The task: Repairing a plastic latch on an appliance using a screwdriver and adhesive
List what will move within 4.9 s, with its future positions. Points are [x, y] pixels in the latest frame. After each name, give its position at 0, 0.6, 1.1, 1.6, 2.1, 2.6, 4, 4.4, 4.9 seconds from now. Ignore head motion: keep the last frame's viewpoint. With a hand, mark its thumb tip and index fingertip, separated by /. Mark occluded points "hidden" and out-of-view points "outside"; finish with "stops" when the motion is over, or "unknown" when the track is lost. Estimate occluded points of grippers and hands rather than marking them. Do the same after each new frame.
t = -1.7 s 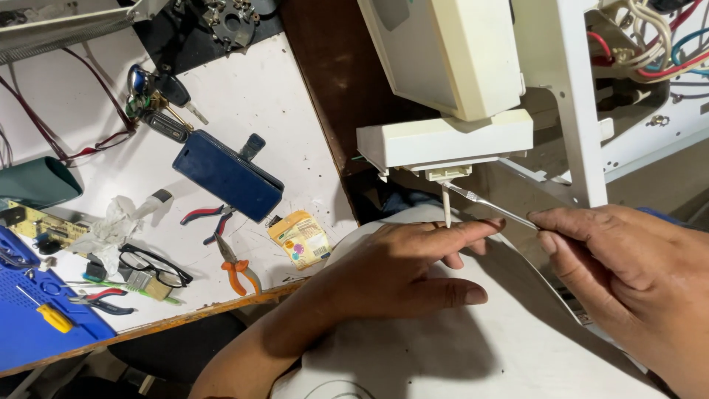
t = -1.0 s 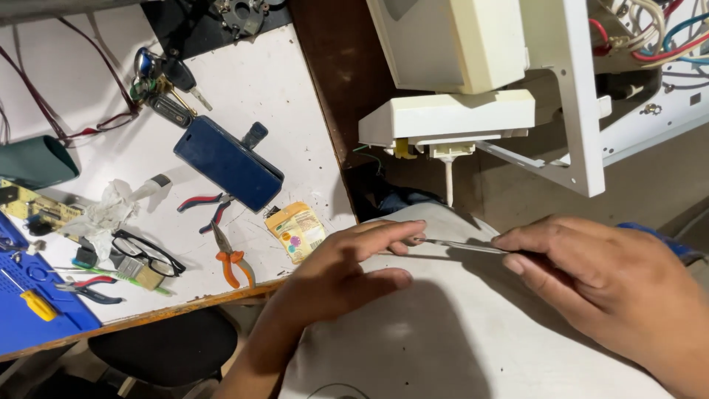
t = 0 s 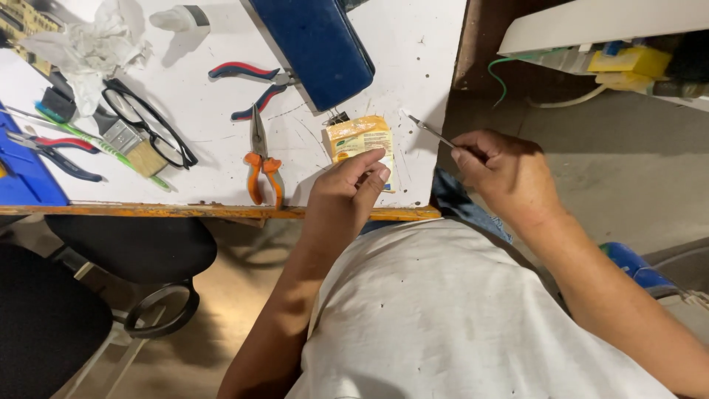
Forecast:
thin metal spatula tool: [452, 145] [455, 148] [654, 229] outside outside outside outside outside outside
left hand: [382, 171]/[381, 152] [378, 180]/[376, 160] [631, 244]/[627, 220] outside outside outside outside outside outside
right hand: [456, 158]/[451, 146] [460, 157]/[456, 146] [661, 246]/[653, 228] outside outside outside outside outside outside

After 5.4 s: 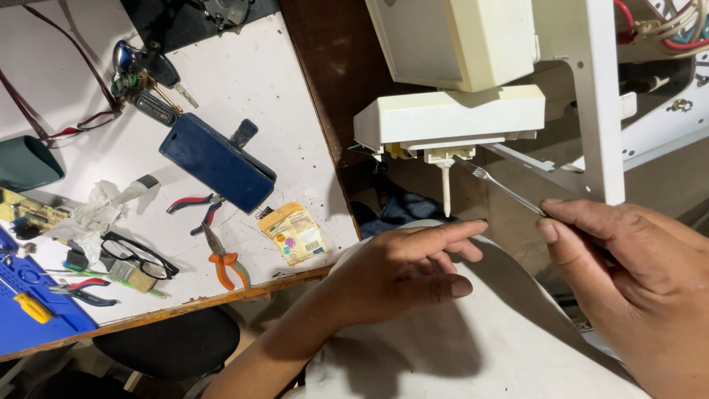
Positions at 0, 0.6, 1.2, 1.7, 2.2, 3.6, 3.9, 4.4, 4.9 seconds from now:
thin metal spatula tool: [541, 213] [539, 216] [531, 217] [540, 216] [555, 227] [384, 199] [374, 192] [365, 190] [359, 189]
left hand: [464, 290]/[481, 227] [458, 288]/[472, 225] [458, 286]/[470, 225] [456, 281]/[467, 225] [437, 279]/[450, 225] [337, 248]/[342, 232] [306, 222]/[302, 201] [305, 217]/[298, 195] [303, 218]/[299, 194]
right hand: [547, 226]/[548, 202] [549, 228]/[550, 206] [545, 230]/[545, 210] [547, 233]/[548, 208] [562, 244]/[560, 220] [380, 199]/[380, 193] [368, 190]/[370, 186] [362, 188]/[364, 185] [358, 190]/[359, 185]

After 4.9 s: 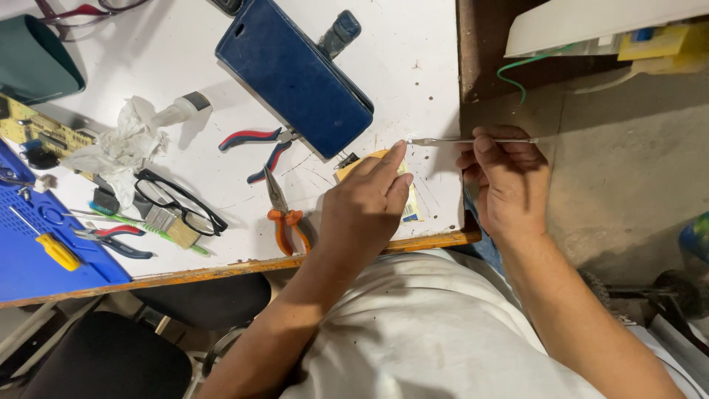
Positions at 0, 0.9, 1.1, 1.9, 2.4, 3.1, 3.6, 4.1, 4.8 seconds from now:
thin metal spatula tool: [479, 141] outside outside outside outside outside outside outside outside
left hand: [406, 174]/[402, 140] [441, 151]/[441, 124] [438, 169]/[435, 145] [439, 170]/[441, 148] stops
right hand: [478, 141]/[477, 135] outside outside outside outside outside outside outside outside

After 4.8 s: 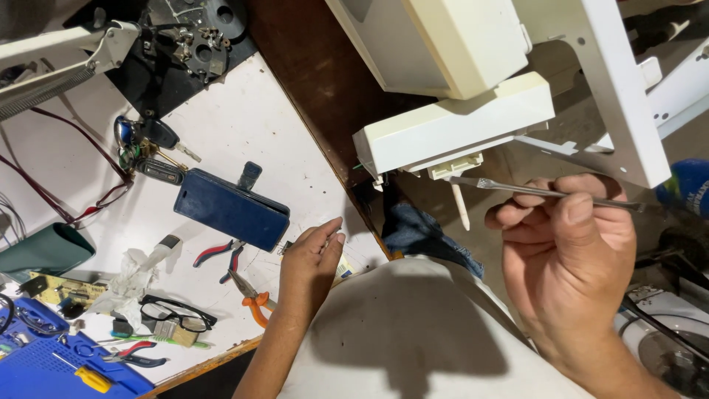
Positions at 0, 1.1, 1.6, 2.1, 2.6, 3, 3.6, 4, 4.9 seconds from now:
thin metal spatula tool: [547, 193] [459, 263] [328, 170] [307, 181] stops
small white glue bottle: [165, 247] [165, 247] [165, 247] [177, 256] [414, 321] [519, 288] [615, 248] [695, 214] [574, 188]
white glue bottle cap: [152, 259] [152, 259] [152, 259] [166, 265] [376, 326] [473, 321] [428, 302] [311, 219] [246, 241]
left hand: [340, 238]/[341, 220] [310, 256]/[313, 235] [211, 282]/[207, 264] [186, 262]/[177, 252] [383, 374]/[362, 344] [482, 350]/[469, 348] [420, 348]/[427, 327] [300, 233]/[315, 227] [237, 254]/[252, 249]
right hand: [575, 206]/[560, 191] [443, 271]/[448, 270] [322, 174]/[342, 166] [305, 247]/[305, 218] [416, 343]/[396, 309] [520, 319]/[496, 278] [632, 292]/[587, 231] [673, 246]/outside [553, 205]/[586, 171]

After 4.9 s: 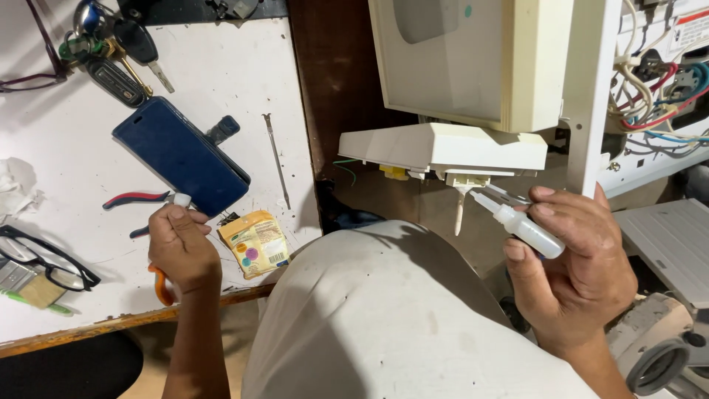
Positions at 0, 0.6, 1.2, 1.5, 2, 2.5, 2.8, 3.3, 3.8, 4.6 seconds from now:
small white glue bottle: [528, 231] [527, 232] [530, 231] [530, 229] [530, 229] [542, 232] [539, 231] [527, 227] [529, 227] [656, 305]
right hand: [515, 238]/[542, 220] [511, 237]/[540, 219] [515, 237]/[542, 218] [516, 235]/[540, 217] [517, 236]/[541, 216] [531, 239]/[552, 214] [526, 239]/[547, 214] [511, 231]/[536, 213] [515, 231]/[540, 213] [643, 327]/[633, 278]

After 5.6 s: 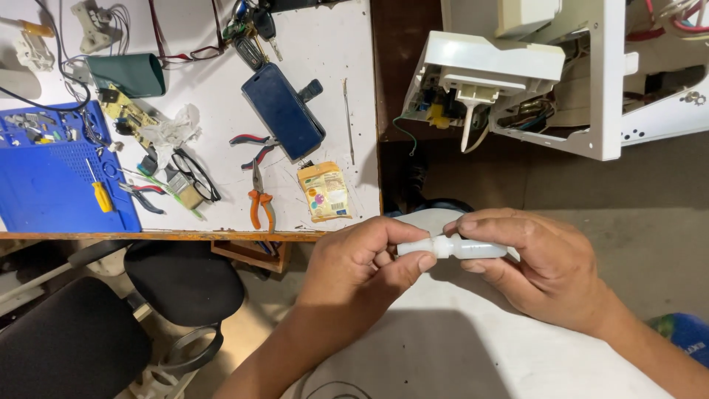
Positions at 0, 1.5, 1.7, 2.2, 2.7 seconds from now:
small white glue bottle: [472, 249] [415, 206] [384, 164] [348, 97] [319, 42]
white glue bottle cap: [419, 247] hidden hidden hidden [316, 32]
left hand: [425, 259]/[425, 244] [400, 216]/[392, 211] [371, 170]/[361, 175] [315, 36]/[323, 23] [304, 23]/outside
right hand: [469, 262]/[471, 225] [417, 190]/[414, 206] [404, 169]/[383, 176] unknown

